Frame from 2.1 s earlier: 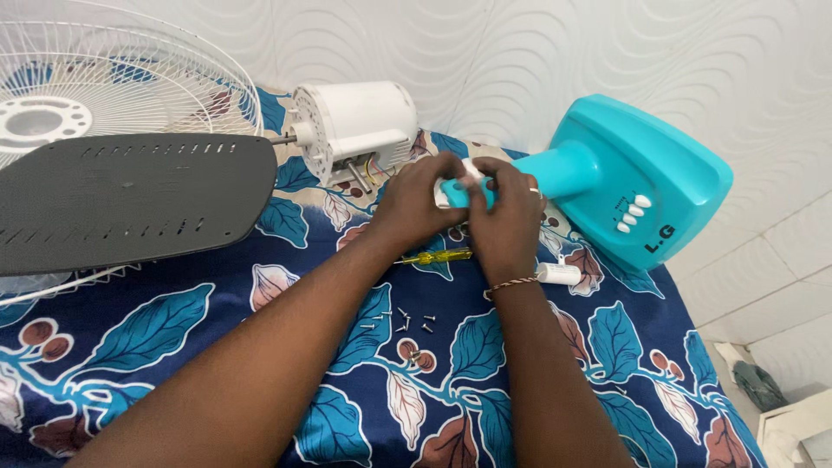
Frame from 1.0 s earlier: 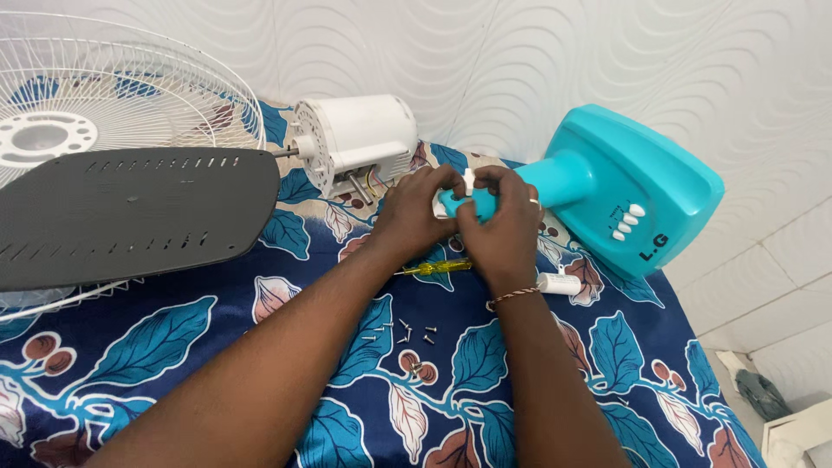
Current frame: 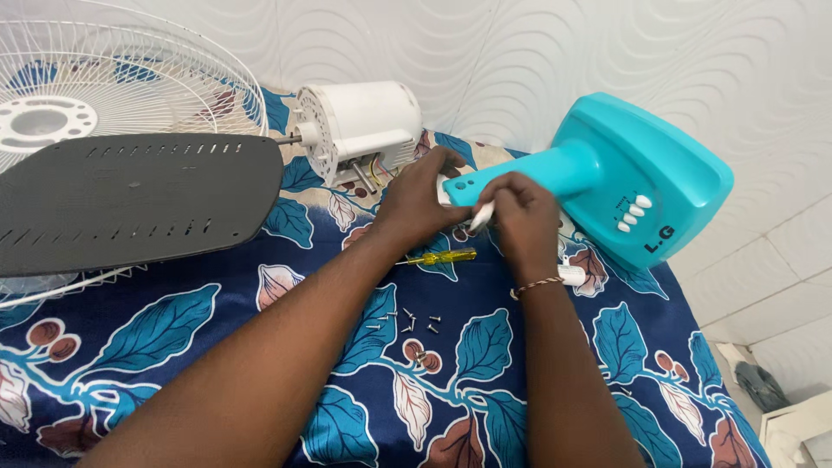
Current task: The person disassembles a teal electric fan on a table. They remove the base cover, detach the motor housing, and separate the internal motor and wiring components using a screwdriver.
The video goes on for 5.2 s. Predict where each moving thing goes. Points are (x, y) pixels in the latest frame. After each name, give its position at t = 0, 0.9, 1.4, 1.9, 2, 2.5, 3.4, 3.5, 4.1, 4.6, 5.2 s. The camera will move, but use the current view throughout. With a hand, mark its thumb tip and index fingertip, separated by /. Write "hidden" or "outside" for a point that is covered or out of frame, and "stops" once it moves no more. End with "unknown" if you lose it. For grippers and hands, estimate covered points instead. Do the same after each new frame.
teal fan base with stand: (611, 174) (625, 174) (628, 176) (623, 173) (619, 172) (623, 163) (622, 151) (616, 152) (626, 159) (612, 139) (620, 151)
small white plastic clip: (482, 216) (466, 280) stops
white plastic neck joint: (443, 192) (473, 209) (458, 219) (453, 220) (453, 222) (467, 212) (460, 182) (459, 181) (457, 183) (484, 194) (475, 200)
left hand: (476, 211)/(457, 166) (481, 187)/(474, 169) (444, 199)/(467, 177) (453, 181)/(463, 170) (462, 187)/(467, 177) (470, 178)/(454, 163) (480, 213)/(468, 147) (485, 210)/(464, 145) (483, 200)/(442, 158) (495, 193)/(468, 174) (484, 198)/(463, 179)
right hand: (502, 194)/(486, 196) (533, 170)/(510, 186) (534, 195)/(514, 187) (536, 210)/(521, 192) (538, 209)/(523, 190) (547, 210)/(532, 182) (530, 169)/(516, 155) (531, 168)/(515, 154) (531, 170)/(524, 157) (557, 169)/(528, 151) (552, 174)/(526, 153)

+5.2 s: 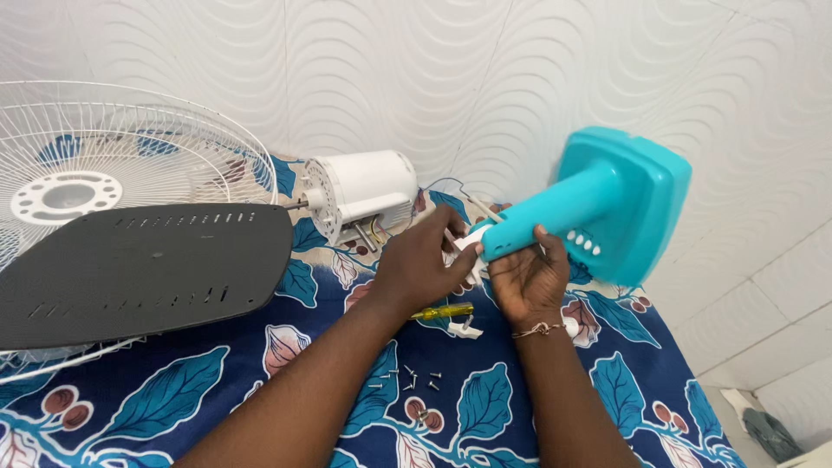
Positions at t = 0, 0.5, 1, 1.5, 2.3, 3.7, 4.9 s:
teal fan base with stand: (601, 203) (589, 204) (582, 200) (587, 208) (594, 211) (614, 212) (606, 220)
white cylindrical motor housing: (370, 187) (370, 187) (381, 177) (376, 188) (390, 189) (413, 185) (414, 254)
round white vented motor cover: (320, 200) (320, 200) (316, 179) (320, 179) (362, 203) (410, 216) (442, 205)
white plastic neck joint: (469, 251) (465, 273) (463, 267) (464, 271) stops
left hand: (478, 249)/(457, 232) (467, 244)/(458, 233) (398, 207)/(387, 186) (366, 222)/(318, 169) (397, 237)/(352, 196) (401, 241)/(409, 228) (445, 167)/(422, 169)
right hand: (540, 226)/(515, 205) (521, 230)/(512, 220) (512, 226)/(548, 224) (520, 230)/(542, 223) (527, 232)/(566, 229) (528, 228)/(546, 228) (526, 233)/(547, 236)

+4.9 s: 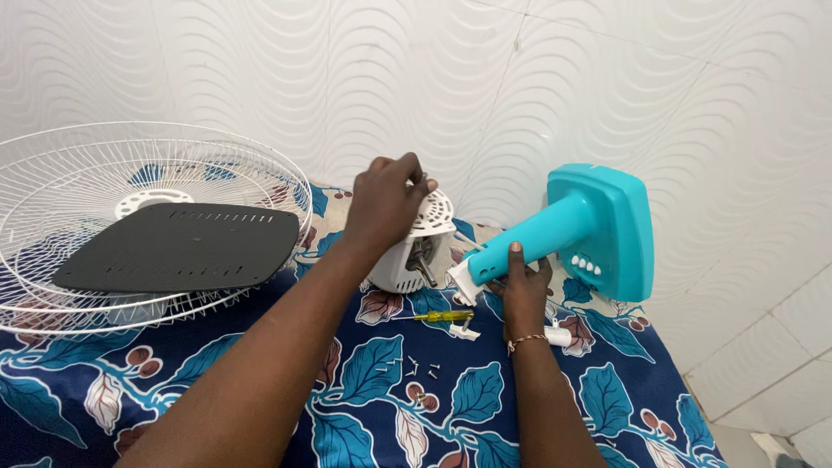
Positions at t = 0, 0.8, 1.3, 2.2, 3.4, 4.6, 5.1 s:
white cylindrical motor housing: (408, 255) (415, 254) (419, 262) (417, 247) (420, 240) (405, 234) (399, 234)
round white vented motor cover: (430, 212) (437, 214) (438, 214) (427, 212) (425, 210) (422, 210) (413, 204)
yellow screwdriver: (442, 316) (442, 316) (442, 316) (434, 313) (453, 289) (485, 240) (443, 308)
white plastic neck joint: (464, 282) (467, 284) hidden hidden hidden hidden (438, 275)
left hand: (436, 183)/(417, 185) (445, 192)/(426, 189) (455, 236)/(424, 186) (448, 251)/(399, 174) (430, 253)/(403, 179) (427, 265)/(373, 175) (418, 251)/(373, 190)
right hand: (514, 243)/(540, 250) (523, 251)/(563, 240) (462, 295)/(466, 284) (444, 323)/(438, 302) (449, 302)/(453, 281) (464, 242)/(469, 253) (448, 316)/(450, 301)

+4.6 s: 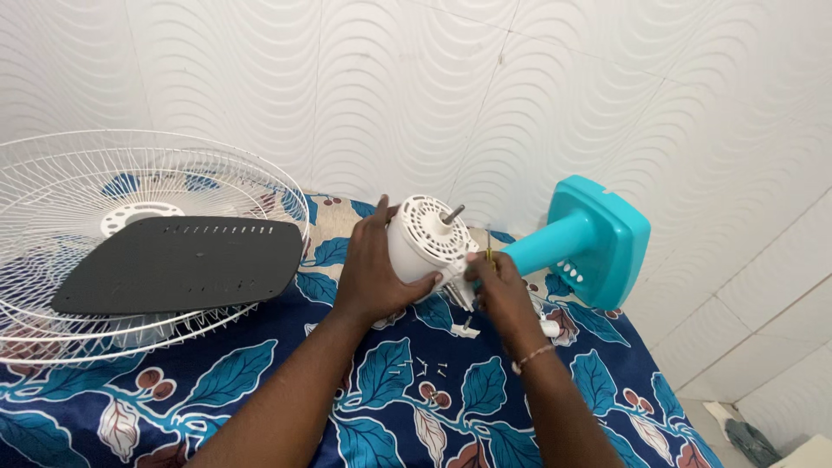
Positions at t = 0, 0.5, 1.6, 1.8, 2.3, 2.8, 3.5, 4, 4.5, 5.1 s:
white cylindrical motor housing: (419, 252) (410, 252) (414, 252) (417, 255) (424, 261) (420, 264) (411, 251) (402, 264) (413, 261) (408, 268)
round white vented motor cover: (434, 229) (421, 228) (414, 238) (415, 241) (430, 256) (418, 259) (402, 239) (417, 245) (415, 260) (406, 251)
yellow screwdriver: (489, 254) (454, 320) (440, 334) stops
left hand: (440, 281)/(385, 196) (431, 268)/(382, 209) (437, 271)/(388, 210) (438, 276)/(388, 212) (440, 301)/(408, 219) (440, 305)/(411, 214) (435, 291)/(385, 203) (320, 224)/(360, 232) (436, 305)/(400, 213) (428, 290)/(394, 212)
right hand: (471, 256)/(473, 266) (459, 328)/(460, 314) (458, 315)/(460, 309) (487, 262)/(493, 262) (475, 194)/(462, 242) (441, 226)/(445, 242) (439, 210)/(440, 245) (441, 212)/(437, 232) (442, 228)/(441, 243) (425, 217)/(437, 232)

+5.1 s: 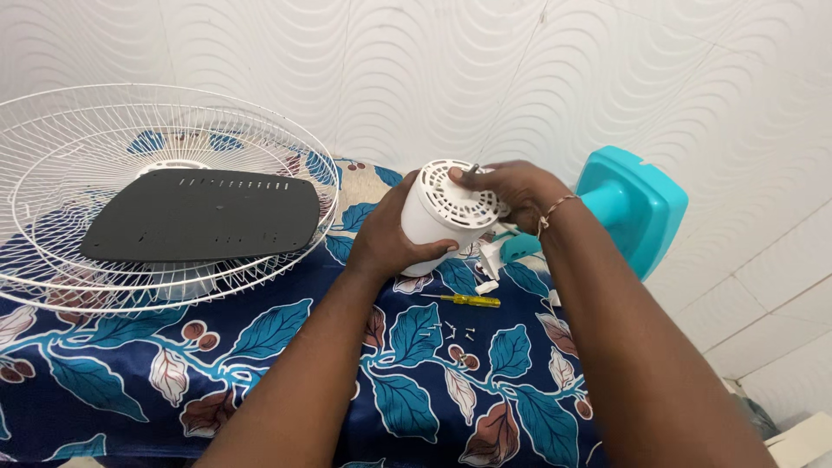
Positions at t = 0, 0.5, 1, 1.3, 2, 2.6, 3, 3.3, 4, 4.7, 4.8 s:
white cylindrical motor housing: (437, 226) (437, 222) (436, 213) (437, 216) (431, 211) (429, 210) (434, 210) (436, 211) (427, 201) (392, 168) (405, 177)
round white vented motor cover: (459, 195) (462, 192) (460, 177) (464, 169) (547, 263) (528, 295) (542, 285) stops
metal fan motor with shaft: hidden hidden hidden hidden (436, 197) (436, 193) (454, 206) (456, 209) (475, 209) (457, 231) (454, 236)
left hand: (457, 249)/(424, 168) (457, 251)/(424, 167) (454, 248)/(420, 164) (454, 252)/(420, 167) (449, 232)/(405, 165) (446, 227)/(400, 163) (458, 246)/(426, 167) (458, 254)/(431, 170) (439, 249)/(435, 171) (397, 201)/(367, 151) (399, 204)/(376, 158)
right hand: (455, 175)/(464, 192) (457, 174)/(499, 170) (451, 161)/(503, 137) (486, 141)/(503, 125) (581, 247)/(589, 234) (552, 259)/(563, 250) (469, 188)/(476, 180) (452, 197)/(450, 191) (516, 194)/(515, 190) (503, 204)/(497, 198) (496, 206)/(491, 200)

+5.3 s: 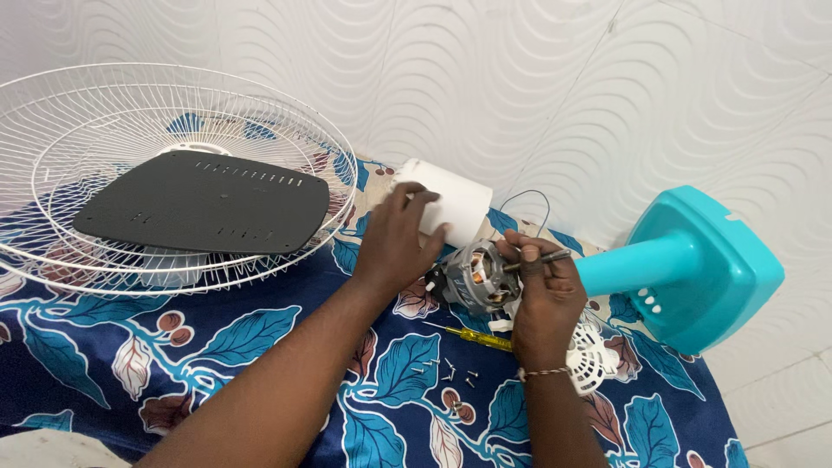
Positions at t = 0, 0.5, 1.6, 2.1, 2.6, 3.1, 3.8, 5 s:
metal fan motor with shaft: (477, 278) (460, 286) (396, 282) (408, 279) (400, 279) (392, 283) (393, 284) (394, 271)
left hand: (448, 228)/(436, 193) (471, 318)/(480, 248) (372, 316)/(402, 266) (395, 281)/(410, 269) (415, 274)/(411, 235) (397, 294)/(410, 241) (386, 290)/(387, 265) (403, 277)/(390, 253)
right hand: (526, 250)/(520, 241) (476, 263)/(482, 248) (468, 263)/(475, 251) (444, 272)/(445, 255) (464, 264)/(452, 251) (438, 275)/(429, 258) (473, 258)/(451, 252) (443, 271)/(447, 281)

